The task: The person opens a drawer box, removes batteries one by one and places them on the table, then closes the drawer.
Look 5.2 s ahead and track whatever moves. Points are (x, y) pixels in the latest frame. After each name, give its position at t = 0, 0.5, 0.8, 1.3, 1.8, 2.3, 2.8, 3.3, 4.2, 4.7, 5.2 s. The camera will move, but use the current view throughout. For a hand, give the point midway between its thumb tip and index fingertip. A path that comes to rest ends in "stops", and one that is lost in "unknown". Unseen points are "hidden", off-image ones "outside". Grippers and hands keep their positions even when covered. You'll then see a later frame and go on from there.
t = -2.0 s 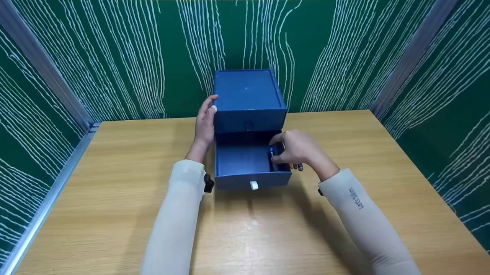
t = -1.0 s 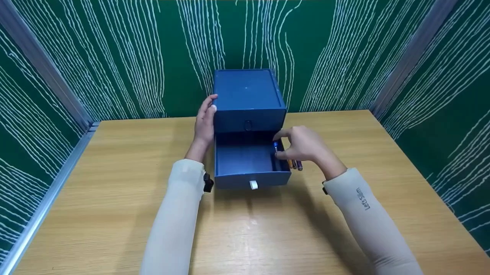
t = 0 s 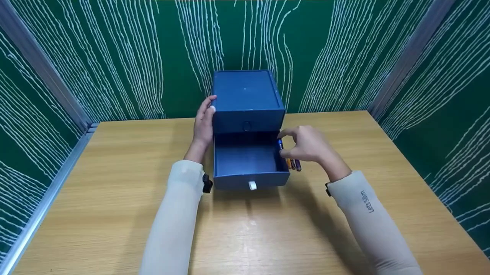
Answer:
blue battery: (280, 144) (285, 143) (288, 145) (291, 147) (295, 150) (297, 151) (300, 153) (303, 155) (303, 160) stops
right hand: (289, 144) (294, 144) (297, 145) (300, 146) (303, 149) (306, 153) (307, 154) (310, 156) (313, 159) stops

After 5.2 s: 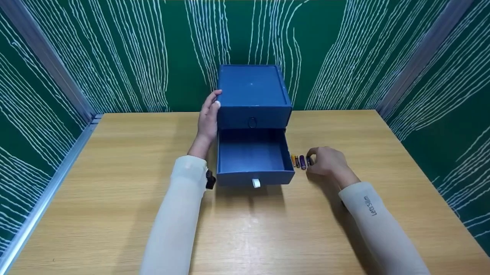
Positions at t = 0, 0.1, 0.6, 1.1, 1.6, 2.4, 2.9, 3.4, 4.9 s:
right hand: (318, 162) (318, 161) (316, 152) (309, 148) (304, 149) (299, 158) (291, 165) (278, 178) (268, 184)

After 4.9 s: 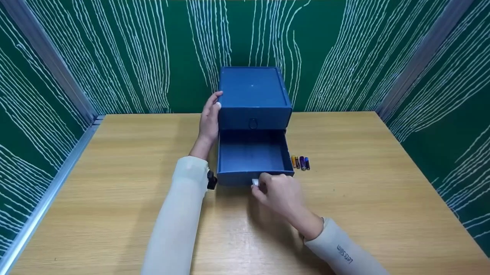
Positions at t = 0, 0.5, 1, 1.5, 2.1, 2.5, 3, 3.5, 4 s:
blue drawer with white pull tab: (253, 159) (253, 157) (253, 156) (253, 154) (253, 152) (252, 149) (252, 146) (252, 143) (251, 141)
right hand: (268, 184) (267, 181) (267, 180) (266, 176) (266, 171) (264, 165) (265, 159) (263, 153) (263, 149)

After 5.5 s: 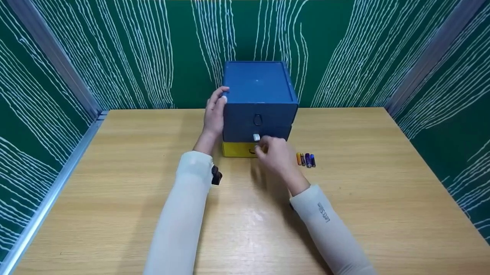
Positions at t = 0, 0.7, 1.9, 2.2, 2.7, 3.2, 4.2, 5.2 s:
yellow drawer with black ring pull: (249, 150) (249, 150) (253, 150) (253, 150) (254, 150) (253, 153) (253, 157) (254, 163)
right hand: (267, 146) (263, 154) (263, 159) (262, 158) (263, 158) (264, 159) (265, 168) (267, 181)

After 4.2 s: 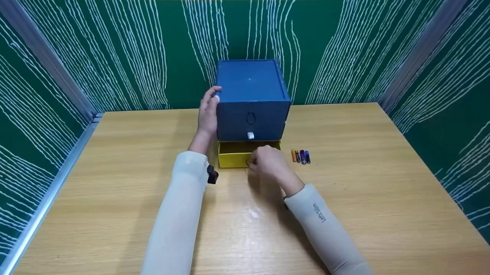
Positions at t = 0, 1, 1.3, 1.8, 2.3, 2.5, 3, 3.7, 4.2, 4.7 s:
yellow drawer with black ring pull: (248, 155) (249, 161) (249, 163) stops
right hand: (260, 165) (262, 179) (262, 184) (262, 189) (264, 166) (271, 156) (264, 156) (262, 158) stops

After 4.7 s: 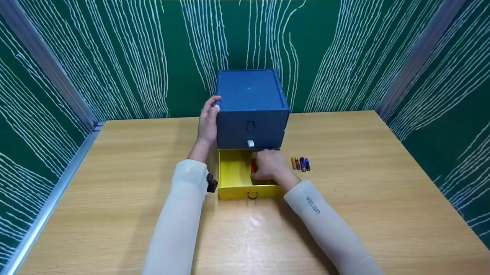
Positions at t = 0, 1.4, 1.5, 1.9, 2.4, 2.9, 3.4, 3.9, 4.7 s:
red battery: (253, 167) (257, 163) (258, 162) (261, 160) (265, 158) (268, 158) (273, 158) (280, 158) (284, 158)
right hand: (263, 168) (265, 163) (266, 163) (270, 161) (274, 158) (277, 158) (282, 157) (286, 157) (293, 159)

